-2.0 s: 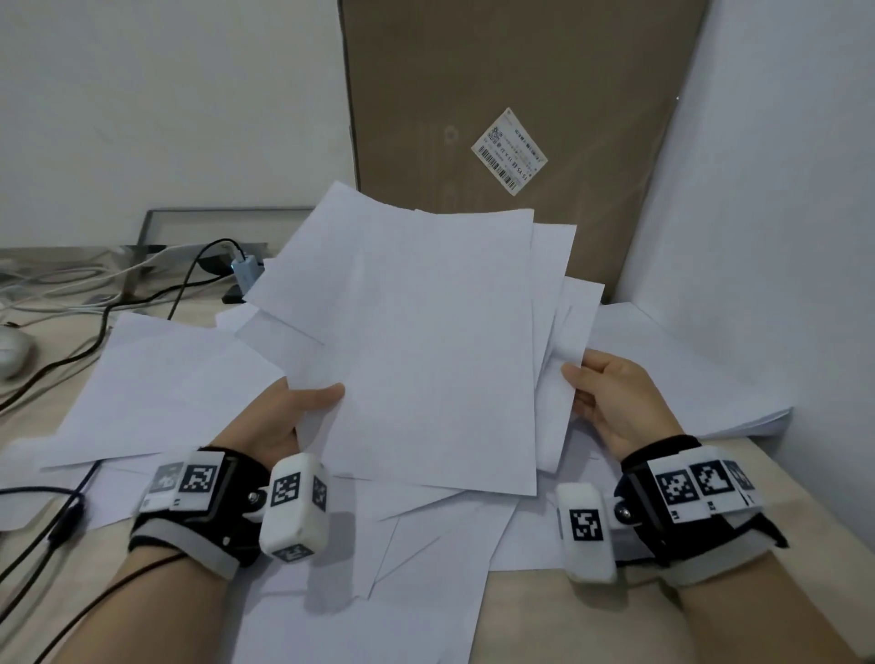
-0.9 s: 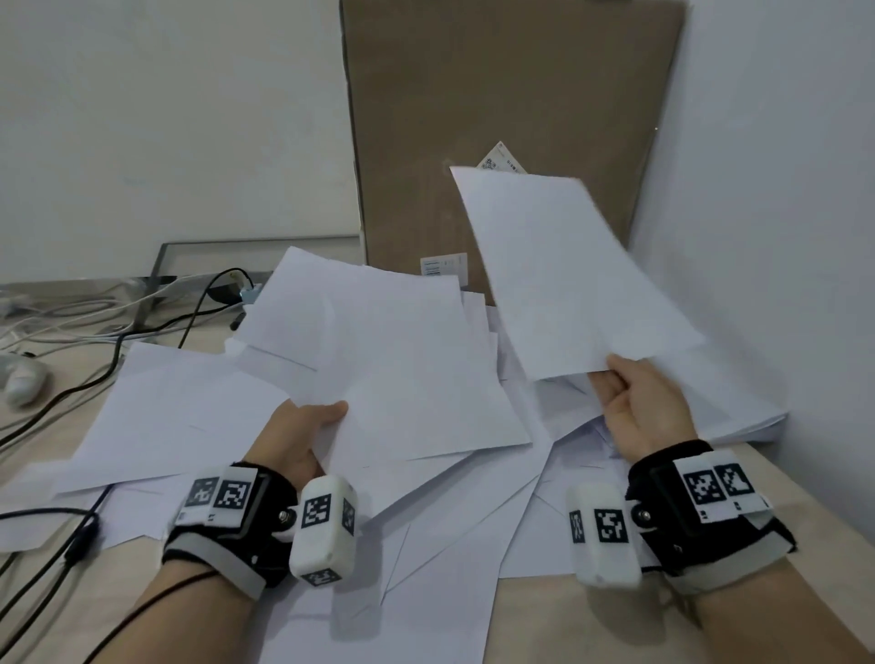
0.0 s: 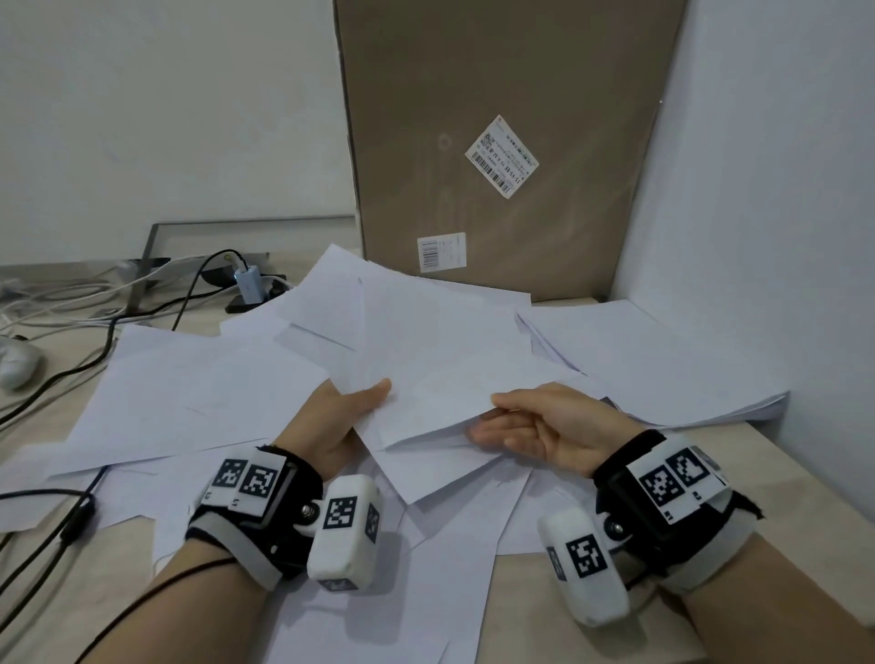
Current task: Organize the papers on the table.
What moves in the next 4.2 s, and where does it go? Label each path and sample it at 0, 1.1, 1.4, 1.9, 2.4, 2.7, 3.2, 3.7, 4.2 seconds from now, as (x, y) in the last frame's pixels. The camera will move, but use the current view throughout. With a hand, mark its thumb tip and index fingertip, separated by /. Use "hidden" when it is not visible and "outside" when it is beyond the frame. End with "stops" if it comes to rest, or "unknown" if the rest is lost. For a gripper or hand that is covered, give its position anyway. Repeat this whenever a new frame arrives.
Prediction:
stack of white paper sheets: (431, 376) (451, 344) (443, 364) (443, 374) (450, 380) (460, 388) (454, 403) (452, 408) (453, 353)
left hand: (388, 386)/(396, 370) (377, 354)/(378, 360) (368, 371)/(380, 360) (283, 327)/(290, 327) (282, 301)/(279, 305) (232, 197)/(227, 202) (334, 312)/(354, 345) (374, 437)/(371, 410) (306, 372)/(292, 369)
right hand: (490, 397)/(478, 419) (526, 375)/(514, 347) (511, 395)/(495, 370) (519, 400)/(506, 370) (521, 396)/(504, 369) (530, 403)/(514, 384) (534, 411)/(513, 392) (531, 373)/(507, 383) (531, 391)/(517, 365)

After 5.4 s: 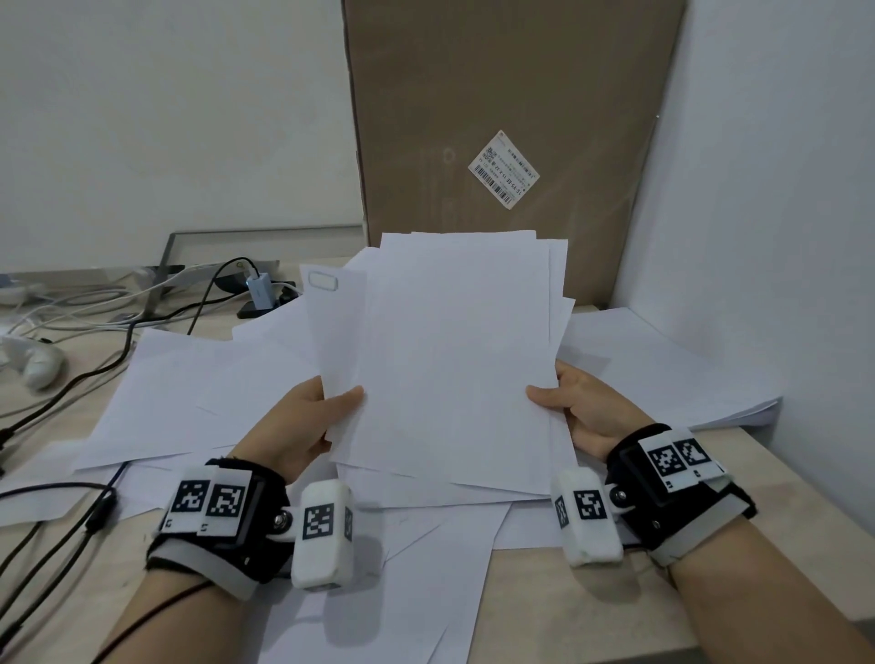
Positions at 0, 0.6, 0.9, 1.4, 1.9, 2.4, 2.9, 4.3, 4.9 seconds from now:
stack of white paper sheets: (448, 367) (413, 406) (420, 407) (446, 412) (441, 426) (440, 424) (438, 401) (474, 286) (453, 315)
left hand: (360, 384)/(369, 391) (264, 356)/(290, 363) (257, 338)/(281, 330) (263, 169)/(292, 188) (364, 411)/(368, 410) (358, 412)/(350, 427) (332, 434)/(371, 386) (409, 278)/(387, 243) (401, 340)/(405, 335)
right hand: (522, 388)/(505, 362) (506, 424)/(485, 394) (506, 440)/(485, 420) (519, 436)/(504, 426) (525, 431)/(510, 420) (517, 403)/(502, 415) (521, 438)/(498, 408) (578, 308)/(572, 286) (527, 363)/(515, 339)

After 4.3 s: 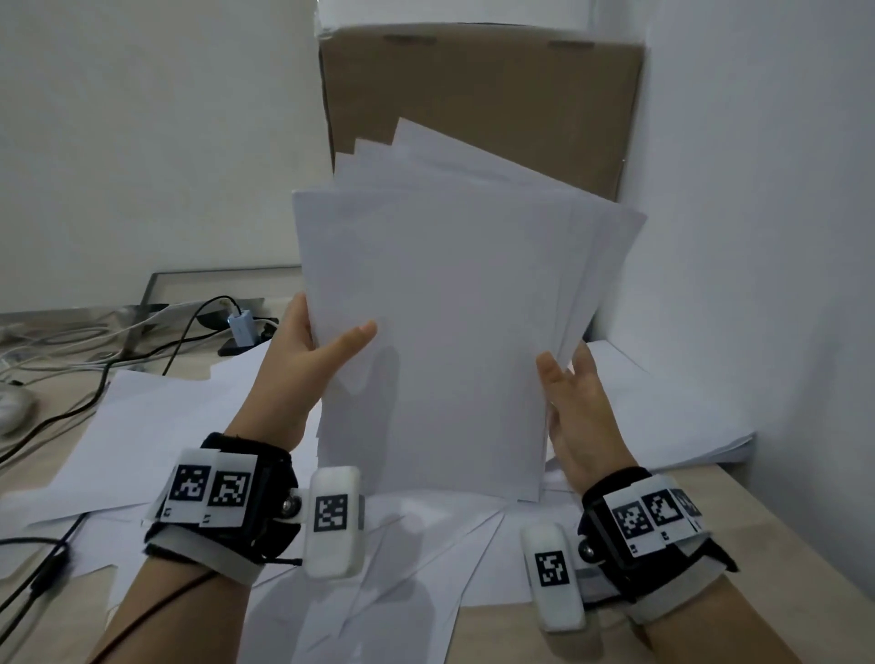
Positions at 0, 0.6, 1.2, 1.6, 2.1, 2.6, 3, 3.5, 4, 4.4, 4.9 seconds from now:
stack of white paper sheets: (440, 329) (424, 356) (409, 337) (421, 340) (632, 358) (626, 405) stops
stack of white paper sheets: hidden hidden hidden hidden (347, 439) (347, 439) (358, 424) (304, 429) (327, 470) (291, 464) (311, 432)
left hand: (373, 324)/(355, 287) (371, 382)/(376, 376) (376, 399)/(381, 400) (374, 374)/(397, 379) (455, 405)/(467, 412) (557, 473)/(519, 412) (518, 441)/(496, 439) (415, 414)/(418, 407) (299, 464)/(282, 439) (252, 489)/(209, 471) (242, 468)/(201, 474)
right hand: (538, 351)/(540, 326) (499, 403)/(486, 379) (486, 437)/(472, 420) (529, 405)/(519, 397) (766, 424)/(746, 416) (726, 445)/(722, 431) (692, 426)/(696, 407) (552, 450)/(548, 455) (427, 485)/(438, 493) (357, 500)/(370, 504) (425, 440)/(432, 437)

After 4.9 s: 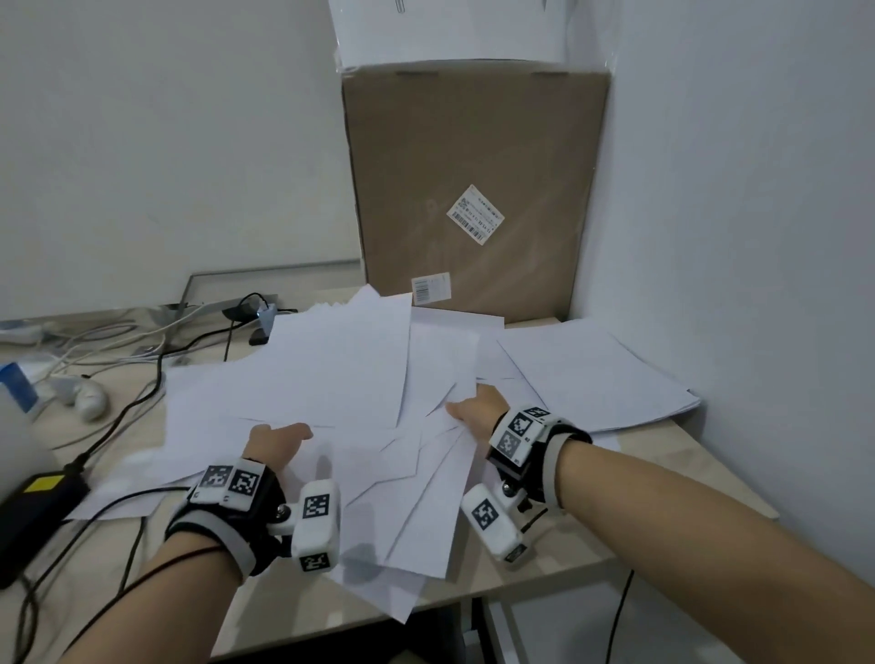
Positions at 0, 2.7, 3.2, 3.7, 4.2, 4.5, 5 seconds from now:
stack of white paper sheets: (355, 404) (379, 403) (383, 380) (392, 368) (413, 388) (412, 396) (410, 431)
left hand: (310, 433)/(272, 440) (319, 424)/(317, 430) (318, 407)/(316, 402) (335, 391)/(333, 388) (334, 350)/(330, 344) (319, 369)/(324, 372) (319, 416)/(320, 425)
right hand: (450, 404)/(453, 402) (486, 426)/(485, 420) (499, 351)/(505, 367) (474, 392)/(477, 388) (486, 403)/(484, 397) (486, 408)/(482, 402) (480, 428)/(482, 425)

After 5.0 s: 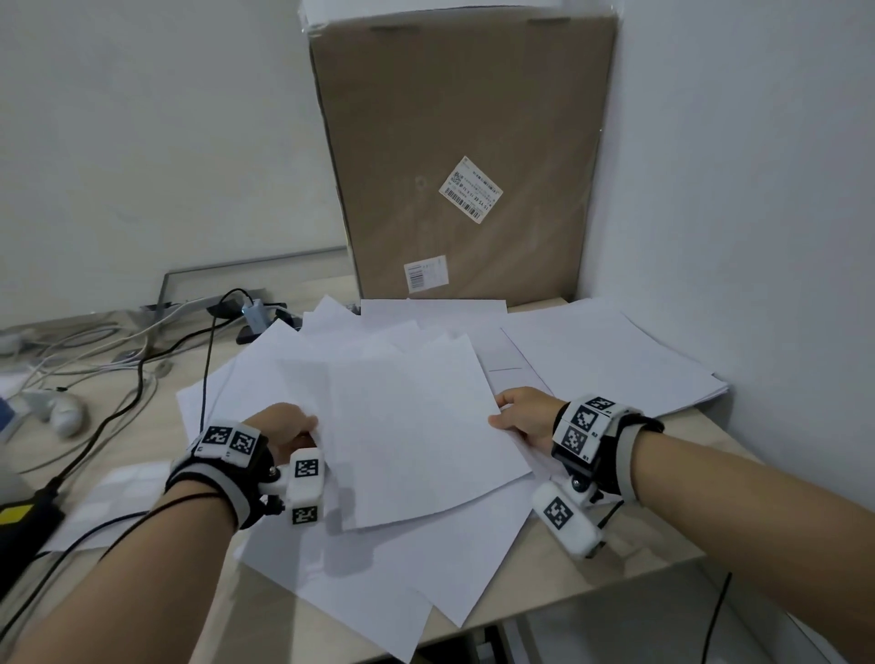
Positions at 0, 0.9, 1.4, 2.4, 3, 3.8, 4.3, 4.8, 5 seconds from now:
stack of white paper sheets: (410, 431) (394, 453) (415, 366) (392, 341) (375, 350) (548, 271) (597, 362) (608, 361) (608, 361)
left hand: (310, 421)/(312, 431) (345, 486)/(340, 486) (336, 399)/(308, 418) (325, 291)/(322, 263) (324, 315)/(322, 293) (449, 342)/(455, 339) (424, 410)/(438, 407) (286, 455)/(267, 467) (281, 458)/(249, 471)
right hand: (485, 425)/(488, 422) (454, 459)/(470, 441) (502, 395)/(498, 366) (445, 311)/(450, 291) (418, 346)/(423, 318) (662, 332)/(644, 331) (696, 382)/(692, 383) (517, 402)/(526, 391) (465, 430)/(486, 400)

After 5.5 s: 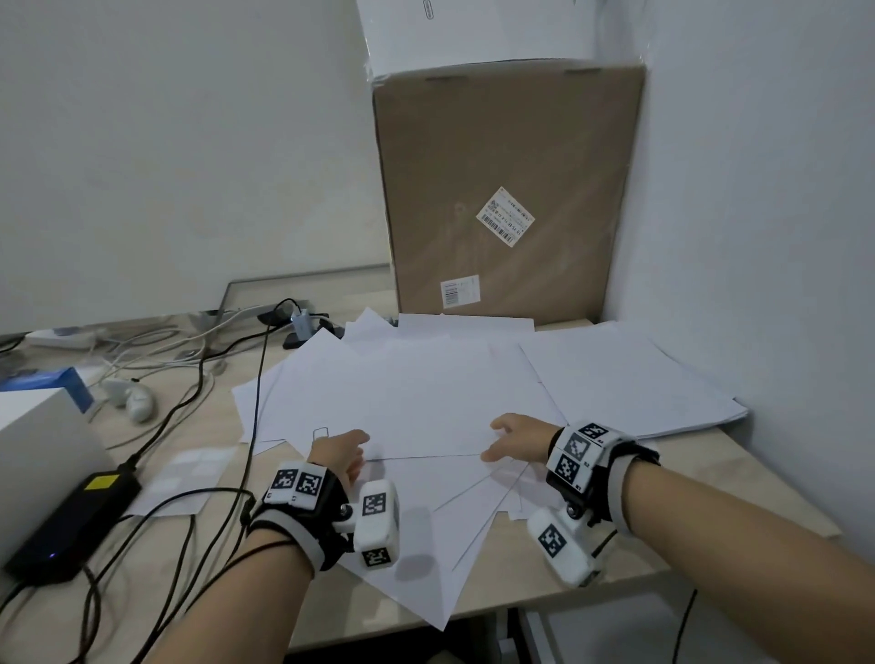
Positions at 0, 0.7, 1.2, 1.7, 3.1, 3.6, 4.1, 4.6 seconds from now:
bunch of loose white paper sheets: (417, 431) (455, 418) (432, 422) (407, 465) (403, 422) (365, 298) (397, 271) (407, 404)
left hand: (365, 442)/(359, 448) (404, 424)/(397, 426) (367, 451)/(363, 448) (314, 501)/(307, 492) (322, 476)/(325, 478) (303, 344)/(302, 350) (337, 347)/(343, 347) (371, 465)/(372, 469)
right hand: (484, 454)/(497, 423) (520, 442)/(532, 433) (503, 448)/(505, 436) (511, 455)/(528, 441) (502, 419)/(512, 421) (442, 310)/(427, 308) (464, 316)/(455, 315) (487, 411)/(475, 417)

